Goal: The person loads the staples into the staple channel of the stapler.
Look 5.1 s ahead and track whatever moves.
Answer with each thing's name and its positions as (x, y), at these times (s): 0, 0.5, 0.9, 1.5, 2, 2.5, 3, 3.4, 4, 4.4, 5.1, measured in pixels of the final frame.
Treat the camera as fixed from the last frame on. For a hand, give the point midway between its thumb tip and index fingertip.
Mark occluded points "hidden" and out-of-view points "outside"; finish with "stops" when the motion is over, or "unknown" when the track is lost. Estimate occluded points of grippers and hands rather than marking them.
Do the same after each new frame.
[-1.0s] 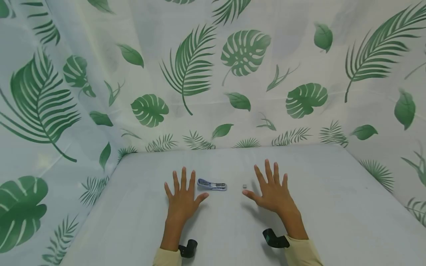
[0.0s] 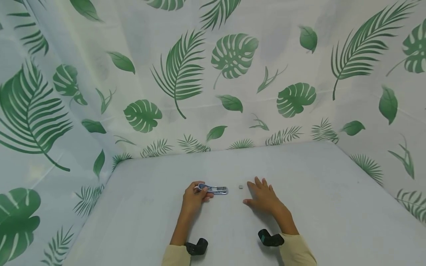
small blue stapler: (212, 190) (222, 197) stops
small strip of staples: (240, 187) (240, 187) (240, 187) (236, 187) (229, 194) stops
left hand: (213, 185) (222, 192) stops
right hand: (253, 192) (251, 188) (247, 185) (243, 186) (235, 194) (235, 194) (236, 194) (236, 195) (237, 196) (239, 196) (241, 195)

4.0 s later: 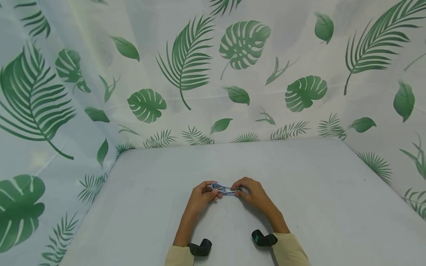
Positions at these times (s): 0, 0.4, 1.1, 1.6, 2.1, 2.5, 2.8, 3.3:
small blue stapler: (225, 190) (225, 190) (226, 190) (231, 188) stops
left hand: (225, 186) (225, 186) (226, 186) (237, 181) (242, 183) (246, 184) (245, 184) (239, 186)
right hand: (241, 190) (243, 191) (245, 190) (245, 190) (245, 189) (246, 189) (247, 189) (245, 182)

